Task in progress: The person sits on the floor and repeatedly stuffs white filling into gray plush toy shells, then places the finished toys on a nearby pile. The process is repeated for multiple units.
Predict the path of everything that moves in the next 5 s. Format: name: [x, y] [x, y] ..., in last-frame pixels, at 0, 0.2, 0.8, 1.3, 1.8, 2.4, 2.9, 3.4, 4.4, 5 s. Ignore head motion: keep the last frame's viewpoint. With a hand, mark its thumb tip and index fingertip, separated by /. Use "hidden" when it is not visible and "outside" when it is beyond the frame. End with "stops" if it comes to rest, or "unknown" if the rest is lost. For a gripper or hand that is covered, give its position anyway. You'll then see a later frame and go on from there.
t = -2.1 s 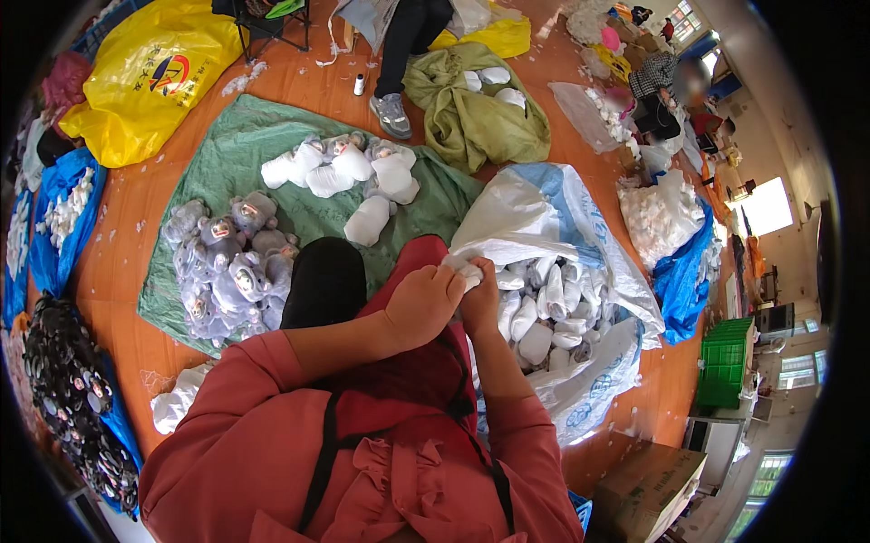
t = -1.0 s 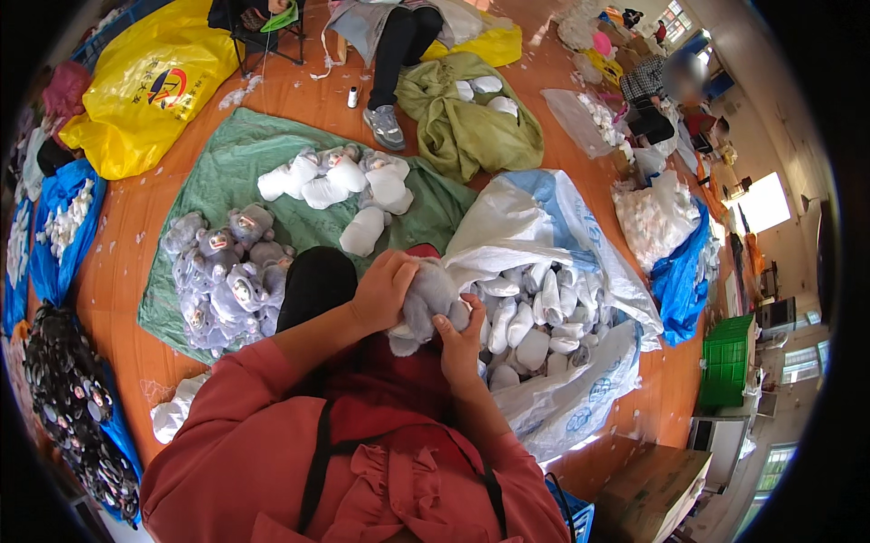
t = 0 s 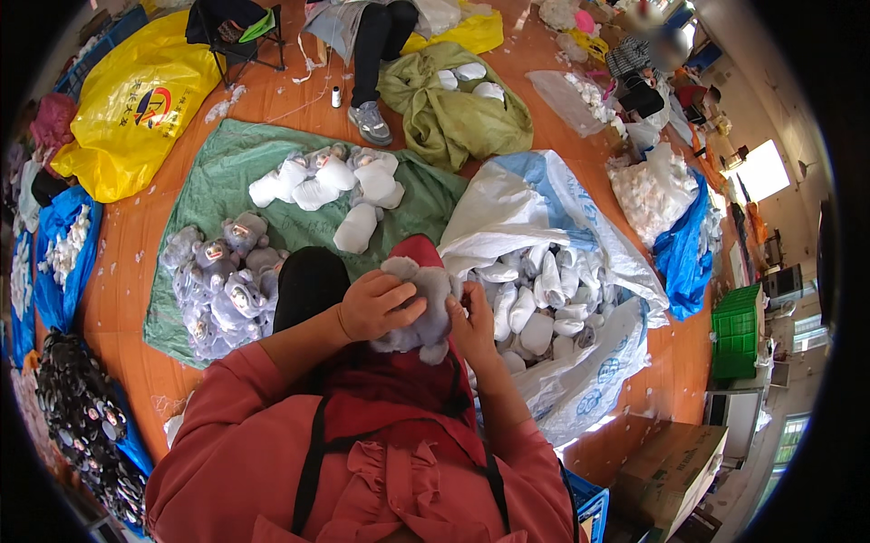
gray plush toy shell: [421, 308] [422, 308] [424, 310] [437, 314] [438, 312] [438, 302] [445, 306] [440, 325] [437, 281] [413, 279]
left hand: [407, 312]/[424, 310] [411, 319]/[427, 327] [392, 302]/[390, 300] [413, 328]/[415, 327] [411, 304]/[434, 287] [413, 292]/[431, 273] [412, 303]/[411, 290] [398, 351]/[414, 344] [403, 296]/[424, 274] [383, 274]/[408, 265]
right hand: [449, 298]/[452, 294] [455, 287]/[457, 292] [480, 276]/[473, 289] [463, 312]/[460, 302] [477, 306]/[472, 300] [478, 321]/[491, 282] [484, 296]/[488, 293] [459, 299]/[450, 299] [504, 296]/[474, 257] [407, 304]/[410, 279]

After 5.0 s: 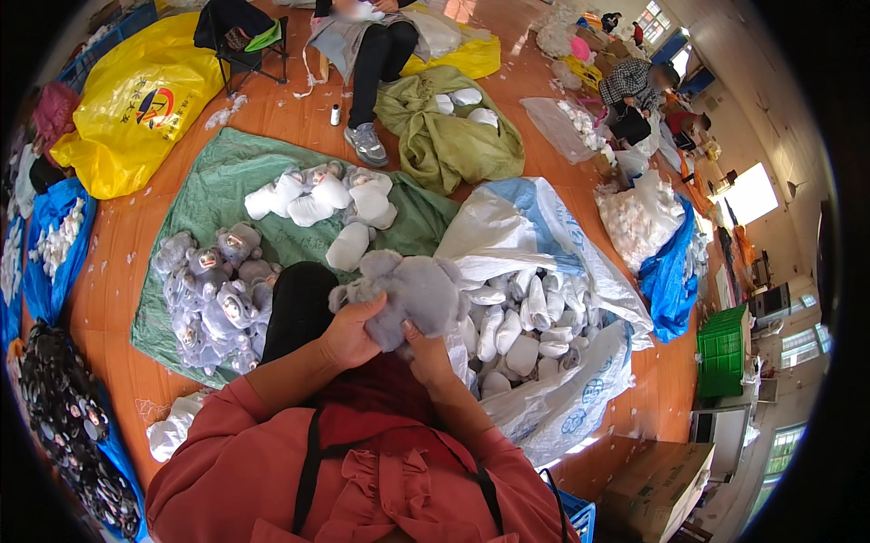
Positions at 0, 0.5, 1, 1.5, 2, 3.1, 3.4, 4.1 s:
gray plush toy shell: [406, 297] [390, 297] [396, 310] [394, 322] [399, 320] [351, 287] [352, 294] [345, 281]
left hand: [378, 292]/[402, 284] [348, 275]/[394, 277] [369, 299]/[397, 295] [388, 342]/[407, 321] [354, 295]/[352, 302] [349, 301]/[323, 263] [346, 301]/[335, 269] [375, 328]/[364, 288]
right hand: [400, 322]/[402, 298] [390, 331]/[394, 300] [441, 314]/[430, 307] [441, 306]/[434, 292] [461, 299]/[442, 290] [375, 299]/[384, 280] [380, 296]/[379, 292] [366, 309]/[361, 292]

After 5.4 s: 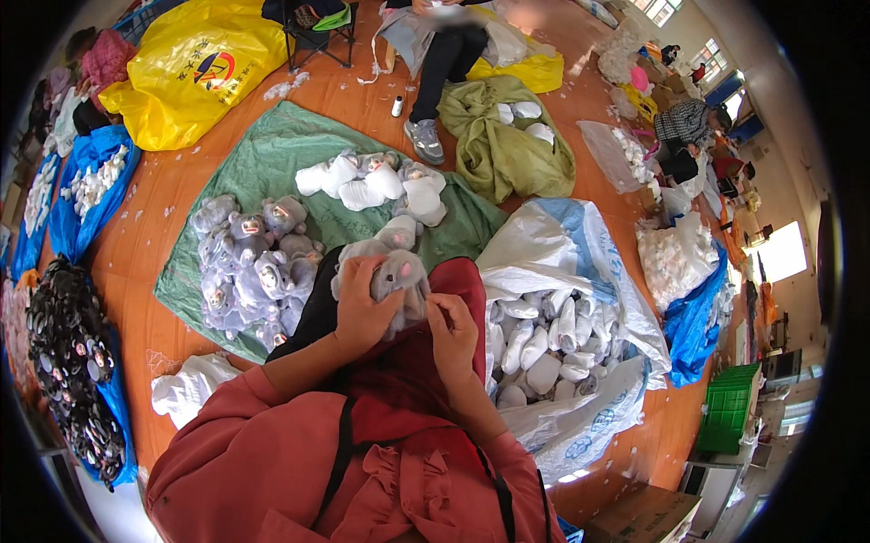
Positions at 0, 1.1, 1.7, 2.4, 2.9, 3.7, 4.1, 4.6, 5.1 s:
gray plush toy shell: [386, 280] [367, 283] [382, 286] [416, 303] [417, 339] [344, 278] [225, 243] [222, 242] [231, 231]
left hand: [397, 291]/[383, 259] [428, 320]/[424, 286] [418, 315]/[413, 279] [405, 311]/[406, 252] [407, 347]/[411, 328] [377, 290]/[374, 280] [265, 246]/[266, 247] [275, 259]/[256, 248] [272, 266]/[256, 250]
right hand: [428, 308]/[430, 300] [437, 313]/[435, 291] [457, 311]/[452, 301] [459, 284]/[465, 279] [453, 286]/[456, 282] [400, 300]/[403, 282] [449, 268]/[448, 260] [529, 310]/[528, 305] [498, 405]/[497, 405]

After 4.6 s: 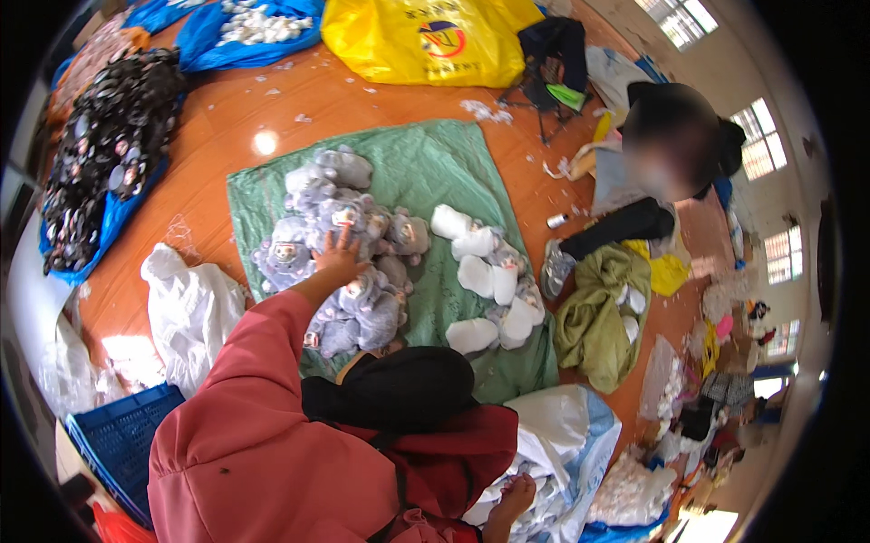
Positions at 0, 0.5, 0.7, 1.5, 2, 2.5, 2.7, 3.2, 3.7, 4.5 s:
gray plush toy shell: hidden hidden hidden [417, 509] [417, 509] [430, 496] [448, 501] [525, 447] [475, 451] [458, 453]
left hand: [367, 268]/[357, 240] [357, 270]/[355, 241] [339, 268]/[338, 243] outside outside outside [514, 524]/[529, 512] [510, 475]/[537, 442] [472, 455]/[509, 435] [464, 388]/[470, 381]
right hand: [522, 478]/[524, 472] [426, 506]/[425, 505] [421, 492]/[419, 492] [384, 500]/[392, 498] [403, 514]/[411, 517] [417, 505]/[421, 512] [432, 508]/[433, 514] [500, 467]/[513, 455] [481, 461]/[525, 440] [476, 468]/[505, 449]

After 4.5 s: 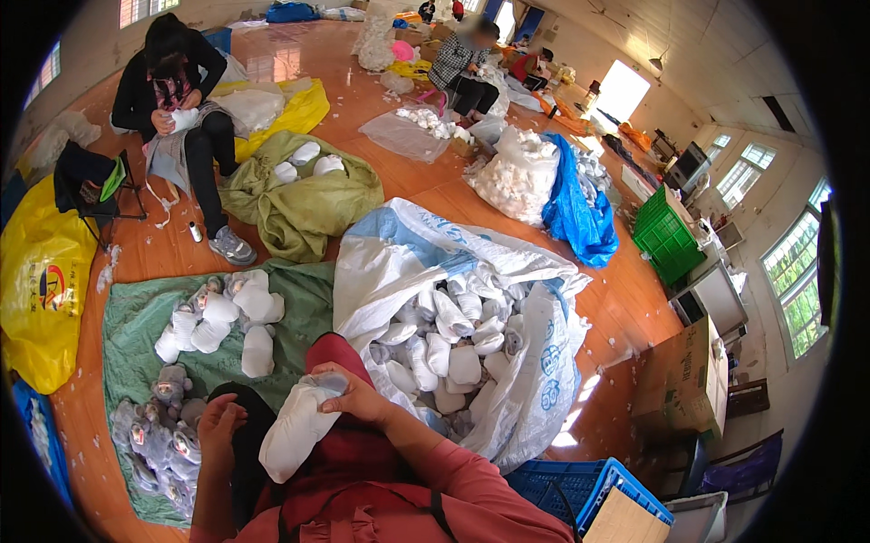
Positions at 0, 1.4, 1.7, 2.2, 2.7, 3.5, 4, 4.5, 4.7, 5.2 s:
gray plush toy shell: [299, 425] [312, 422] [319, 403] [304, 386] [312, 412] [355, 380] [359, 380] [329, 384] [313, 365] [347, 384]
left hand: [230, 407]/[232, 397] [300, 412]/[281, 392] [321, 420]/[297, 382] [311, 412]/[292, 369] [318, 427]/[317, 385] [356, 385]/[357, 363] [368, 407]/[347, 362] [332, 386]/[309, 355] [313, 369]/[294, 339] [346, 388]/[340, 359]
right hand: [320, 411]/[311, 375] [297, 394]/[295, 371] [294, 391]/[292, 359] [294, 373]/[295, 344] [322, 420]/[312, 378] [343, 366]/[345, 352] [343, 361]/[346, 345] [351, 390]/[336, 365] [339, 405]/[335, 375] [347, 398]/[339, 358]

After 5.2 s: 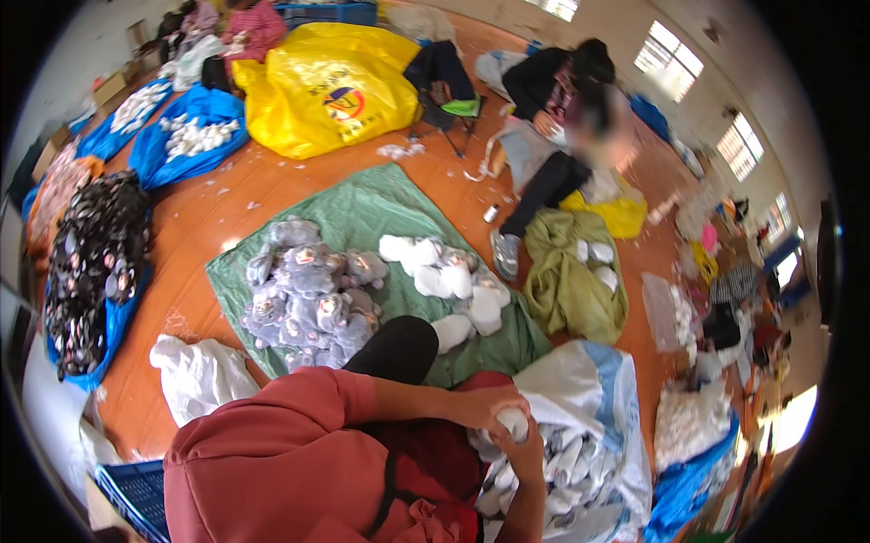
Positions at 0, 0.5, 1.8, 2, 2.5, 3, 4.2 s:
gray plush toy shell: [503, 429] [500, 422] [491, 428] [488, 427] [469, 419] [459, 409] [467, 436]
left hand: [504, 432]/[525, 414] [500, 423]/[517, 402] [481, 428]/[510, 414] [483, 423]/[506, 416] [473, 407]/[484, 401] [460, 407]/[476, 405] [468, 409]/[477, 401]
right hand: [492, 436]/[518, 411] [500, 426]/[516, 412] [490, 441]/[510, 432] [481, 435]/[503, 424] [450, 432]/[476, 413] [473, 428]/[479, 427] [510, 436]/[505, 437]

